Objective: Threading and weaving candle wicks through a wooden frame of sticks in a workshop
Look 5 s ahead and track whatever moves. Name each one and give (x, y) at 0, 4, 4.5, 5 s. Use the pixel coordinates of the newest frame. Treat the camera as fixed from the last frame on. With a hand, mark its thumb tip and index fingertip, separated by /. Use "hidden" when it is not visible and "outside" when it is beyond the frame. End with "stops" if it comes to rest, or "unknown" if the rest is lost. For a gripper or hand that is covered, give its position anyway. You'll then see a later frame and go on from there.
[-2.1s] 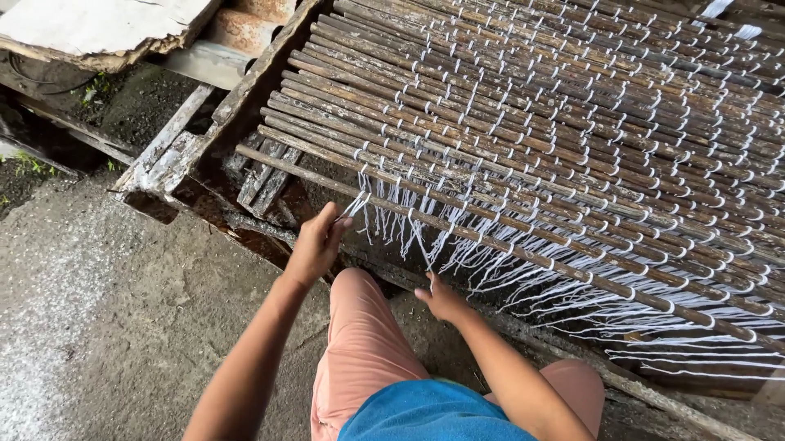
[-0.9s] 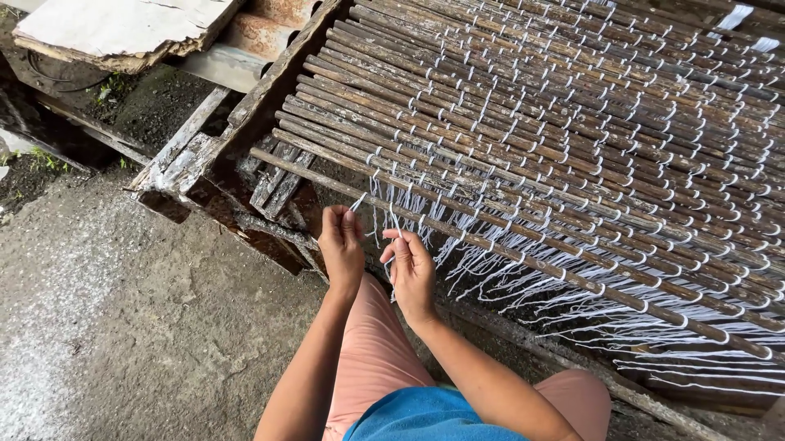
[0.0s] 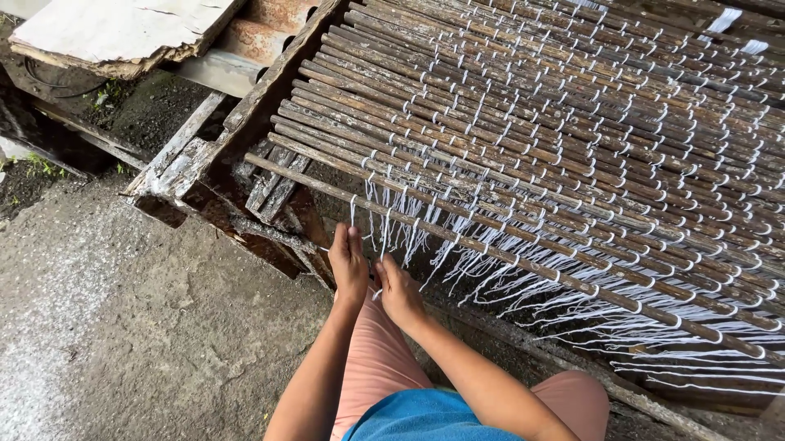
bundle of white wicks: hidden hidden (593, 346) (438, 315)
left hand: (352, 230)/(361, 240) outside (624, 321)/(666, 305) (451, 292)/(485, 252)

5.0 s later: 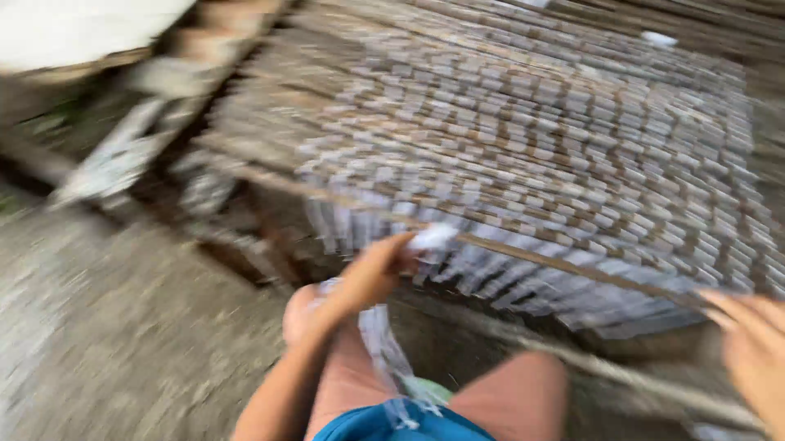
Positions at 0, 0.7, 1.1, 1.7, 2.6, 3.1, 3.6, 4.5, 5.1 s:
long wooden stick: (491, 245) (531, 277) (533, 279) (498, 262) (462, 252) stops
bundle of white wicks: (374, 300) (417, 306) (396, 296) (406, 316) (412, 306) (410, 312) (406, 308) (415, 312) (411, 307)
pair of white wicks: hidden hidden hidden hidden hidden hidden hidden (487, 272) (474, 295)
left hand: (385, 277)/(414, 238) (435, 271)/(441, 287) (404, 274)/(418, 281) (434, 280)/(441, 280) (422, 270)/(419, 265) (425, 267)/(426, 272) (412, 264)/(414, 268) (416, 260)/(423, 262) (423, 268)/(422, 274)
right hand: (731, 331)/(707, 298) (674, 319)/(678, 301) (675, 322)/(679, 304) (672, 311)/(674, 300) (438, 254)/(436, 257) (432, 264)/(433, 258) (448, 265)/(446, 263) (489, 264)/(476, 268) (425, 314)/(418, 331)

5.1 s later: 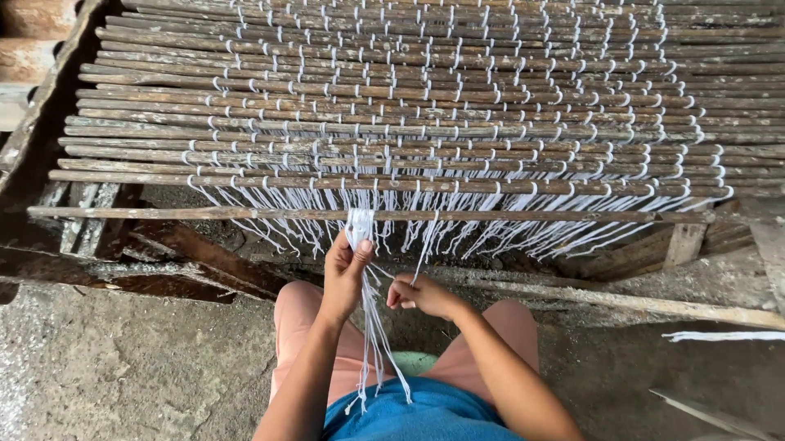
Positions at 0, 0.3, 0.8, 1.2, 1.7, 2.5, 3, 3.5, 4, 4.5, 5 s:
bundle of white wicks: (365, 282) (354, 268) (357, 247) (353, 242) (338, 251) (337, 249) (340, 252) (350, 243) (349, 247) (345, 254) (336, 247)
pair of white wicks: (423, 255) (434, 255) (433, 258) (420, 238) (412, 248) (622, 273) (645, 274) (652, 242) stops
pair of white wicks: hidden hidden hidden hidden hidden hidden hidden hidden hidden (398, 243) (577, 267)
left hand: (369, 239)/(370, 245) (367, 238)/(363, 249) (374, 242)/(364, 255) (364, 238)/(364, 237) (346, 228)/(347, 228) (343, 237)/(343, 229) (345, 237)/(345, 231) (360, 231)/(366, 236) (349, 233)/(356, 237) (352, 233)/(355, 234) (339, 236)/(340, 236)
right hand: (392, 281)/(389, 299) (418, 270)/(418, 285) (403, 290)/(397, 277) (380, 234)/(378, 226) (416, 218)/(414, 217) (654, 223)/(646, 229) (687, 227)/(682, 232) (460, 293)/(467, 295) (375, 227)/(372, 218) (406, 222)/(404, 217) (614, 224)/(596, 238)

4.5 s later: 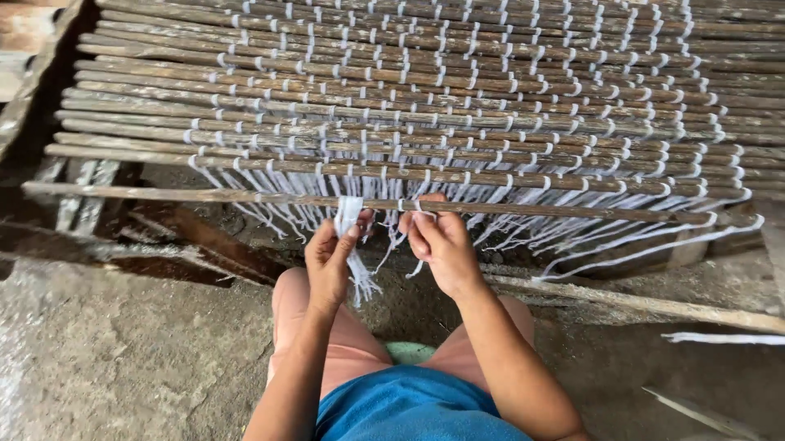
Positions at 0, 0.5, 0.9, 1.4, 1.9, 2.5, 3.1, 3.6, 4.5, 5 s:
bundle of white wicks: (353, 245) (343, 237) (344, 237) (355, 247) (355, 241) (354, 230) (349, 237) (346, 232) (353, 223) (348, 236)
pair of white wicks: (407, 235) (588, 267) (588, 265) (599, 242) stops
pair of white wicks: hidden hidden hidden hidden hidden (385, 235) (394, 247) (518, 258) (529, 243) (529, 243)
left hand: (361, 223)/(363, 225) (347, 226)/(348, 226) (347, 226)/(348, 226) (351, 221)/(361, 217) (355, 225)/(363, 227) (354, 228)/(359, 217) (354, 221)/(358, 219) (353, 220)/(358, 216) (354, 225)/(350, 218) (347, 225)/(349, 230)
right hand: (416, 215)/(414, 210) (629, 225)/(610, 238) (639, 217)/(612, 222) (438, 289)/(445, 302) (368, 220)/(366, 209) (372, 204)/(374, 211) (394, 215)/(378, 218) (543, 220)/(527, 229) (414, 326)/(434, 329) (383, 214)/(381, 211)

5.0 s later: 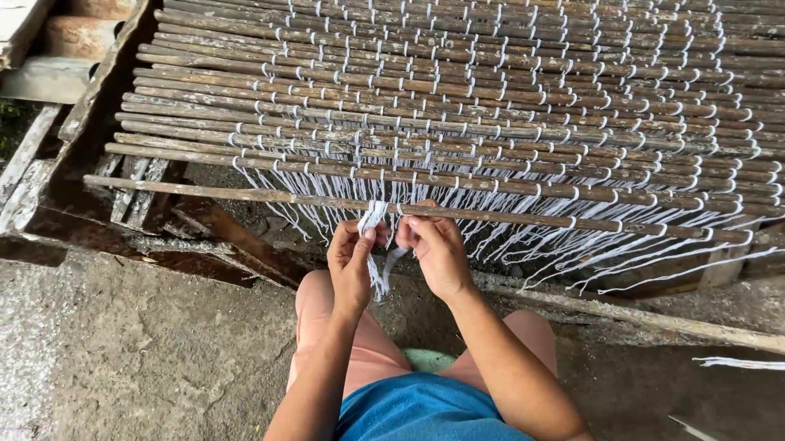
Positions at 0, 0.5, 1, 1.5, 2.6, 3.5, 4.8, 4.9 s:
bundle of white wicks: (373, 239) (374, 241) (370, 241) (367, 229) (353, 230) stops
pair of white wicks: (397, 243) (404, 253) (417, 251) (413, 249) (419, 261) (480, 268) (462, 239) (462, 239)
left hand: (372, 229)/(374, 233) (369, 232)/(375, 229) (365, 224)/(374, 220) (376, 232)/(377, 231) (358, 222)/(369, 215) (362, 220)/(376, 230) (349, 229)/(356, 227) (350, 229)/(357, 227)
right hand: (408, 219)/(405, 216) (396, 221)/(400, 224) (411, 220)/(398, 220) (410, 219)/(394, 213) (392, 291)/(389, 294) (497, 224)/(476, 224) (368, 235)/(367, 223) (354, 223)/(357, 219)

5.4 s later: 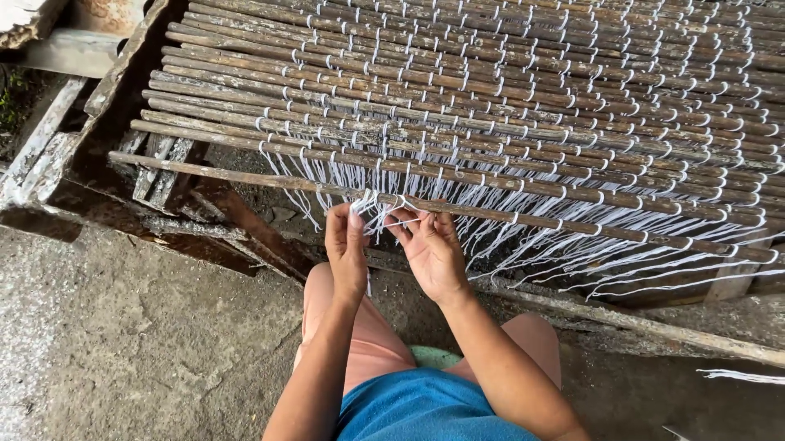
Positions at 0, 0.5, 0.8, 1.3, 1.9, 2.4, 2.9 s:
pair of white wicks: (402, 214) (390, 219) (390, 219) (404, 237) (408, 234) (413, 238) (410, 243)
left hand: (351, 215)/(360, 213) (374, 229)/(378, 226) (378, 227)/(382, 232) (354, 218)/(365, 224) (371, 230)/(379, 241) (371, 220)/(384, 220) (379, 222)/(391, 226)
right hand: (427, 216)/(426, 215) (389, 222)/(389, 219) (381, 229)/(380, 226) (432, 218)/(426, 220) (406, 235)/(393, 219) (389, 235)/(383, 234) (385, 268)/(380, 275)

